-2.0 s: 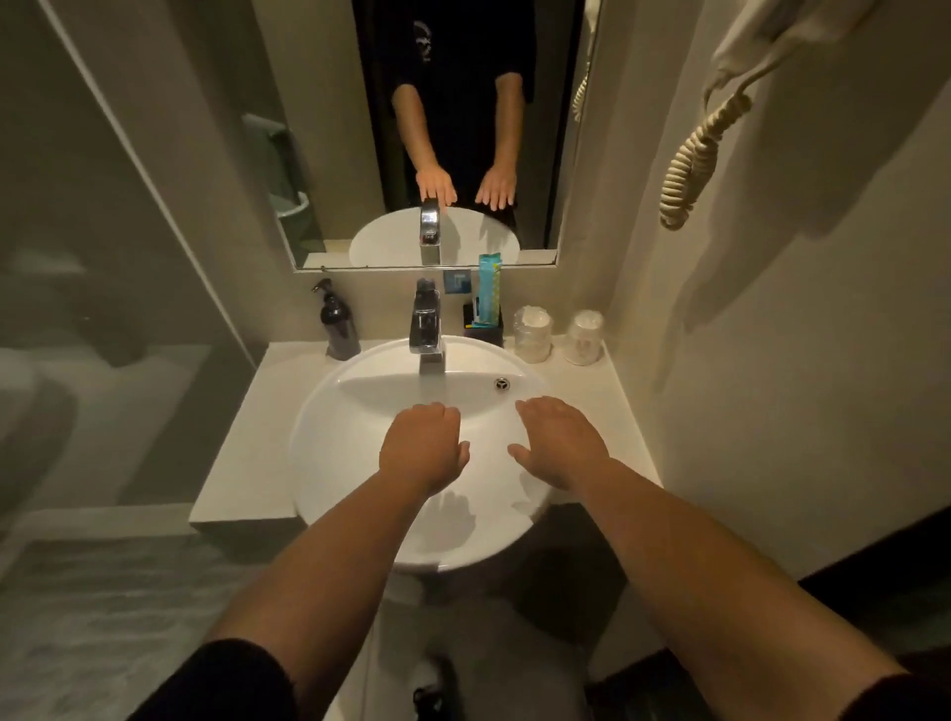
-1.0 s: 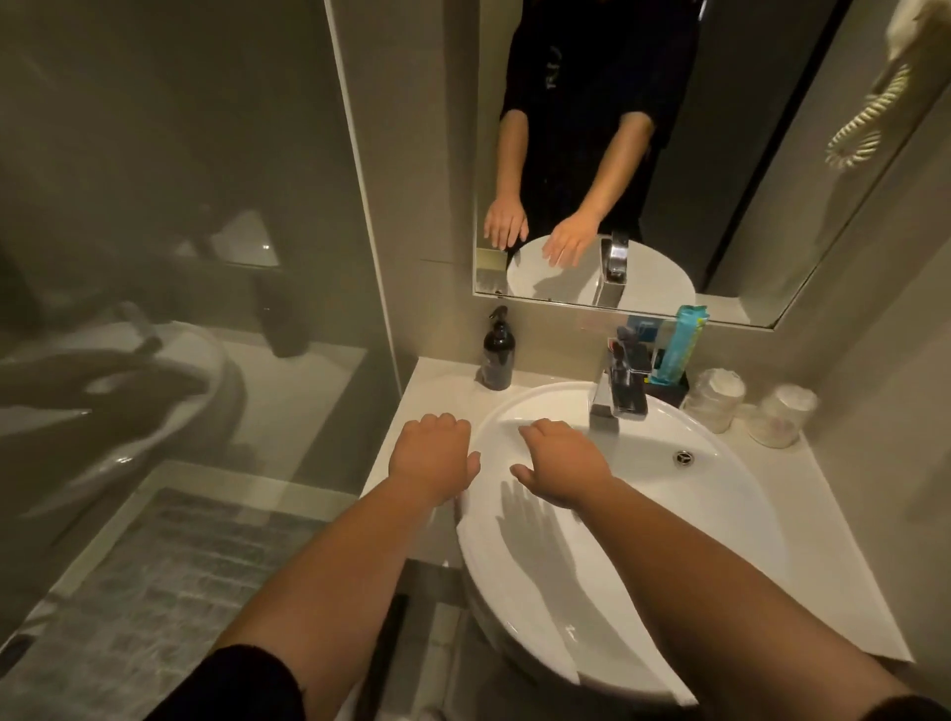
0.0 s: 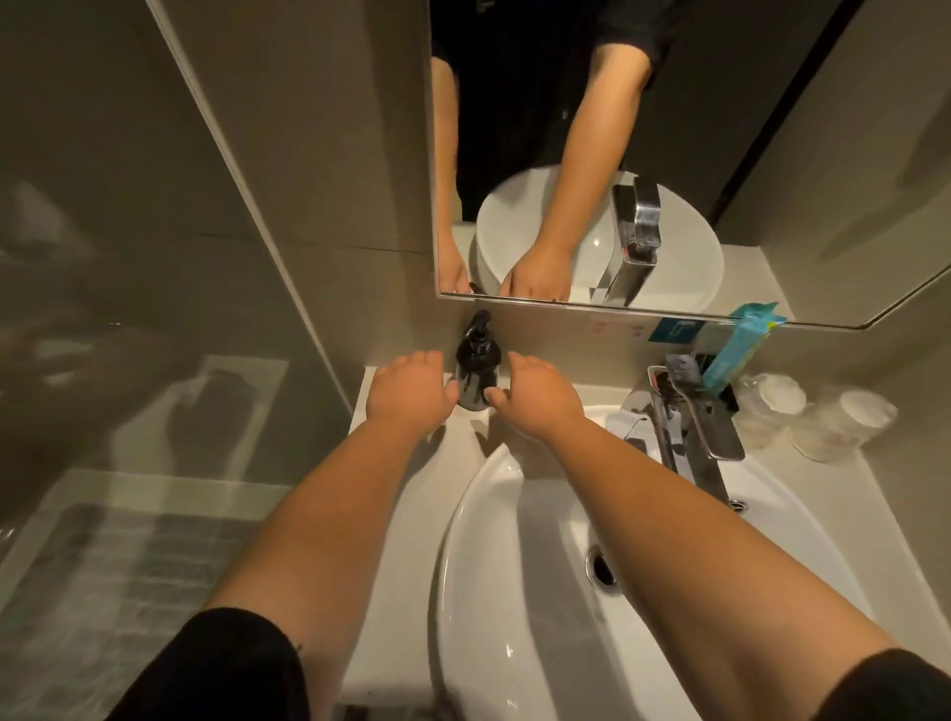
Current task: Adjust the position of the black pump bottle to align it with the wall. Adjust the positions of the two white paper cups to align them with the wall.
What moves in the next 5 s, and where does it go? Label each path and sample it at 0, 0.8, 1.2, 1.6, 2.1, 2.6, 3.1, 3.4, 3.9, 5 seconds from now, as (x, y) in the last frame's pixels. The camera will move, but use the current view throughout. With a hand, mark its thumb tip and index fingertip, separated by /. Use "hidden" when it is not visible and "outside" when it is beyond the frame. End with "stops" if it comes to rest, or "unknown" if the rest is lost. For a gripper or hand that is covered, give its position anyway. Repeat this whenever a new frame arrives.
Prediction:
black pump bottle: (477, 367) (493, 367) stops
left hand: (450, 378)/(434, 357) (478, 376)/(465, 361) (483, 372)/(475, 338) (487, 371)/(476, 345) (487, 372)/(477, 347) (478, 420)/(463, 384) (474, 526)/(450, 470) (541, 661)/(502, 605) outside (849, 572)/(806, 532)
right hand: (489, 388)/(509, 363) (499, 382)/(508, 350) (499, 380)/(512, 351) (504, 379)/(507, 357) (504, 379)/(509, 358) (507, 413)/(532, 369) (522, 534)/(545, 475) (608, 676)/(629, 595) outside (941, 602)/outside

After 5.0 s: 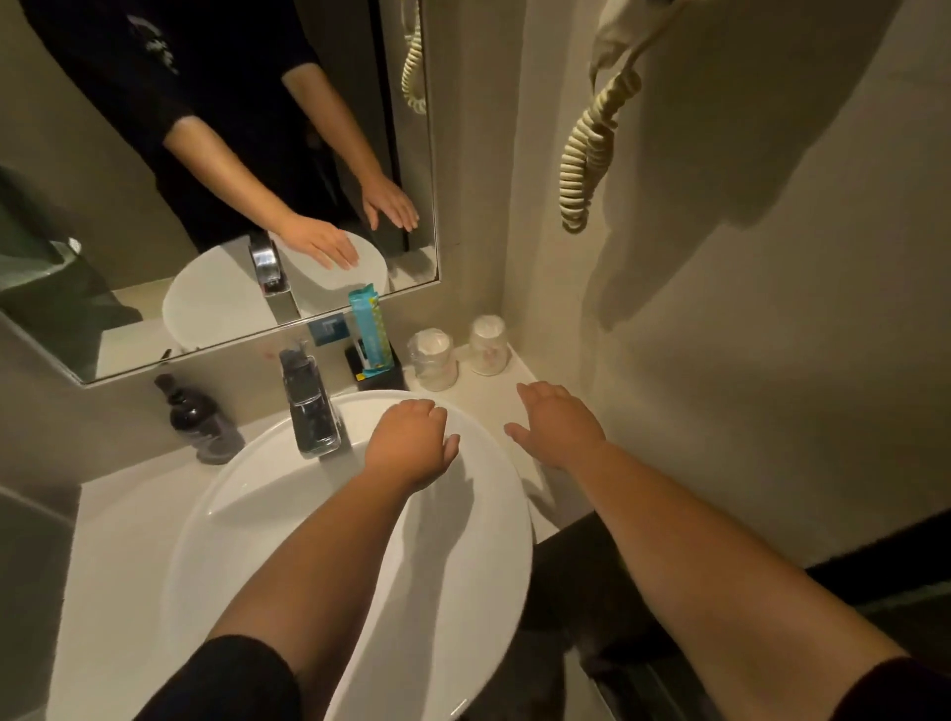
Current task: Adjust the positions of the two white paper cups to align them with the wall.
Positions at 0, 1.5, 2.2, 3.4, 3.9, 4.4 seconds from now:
plastic-wrapped white paper cup: (487, 343) (487, 343) (484, 346) (479, 342) (478, 335) (477, 327)
left hand: (453, 433)/(436, 424) (437, 416)/(426, 398) stops
right hand: (506, 422)/(522, 383) (434, 359)/(419, 333) (486, 340)/(488, 319) (491, 334)/(465, 321) (432, 343)/(428, 342) (401, 367)/(397, 368)

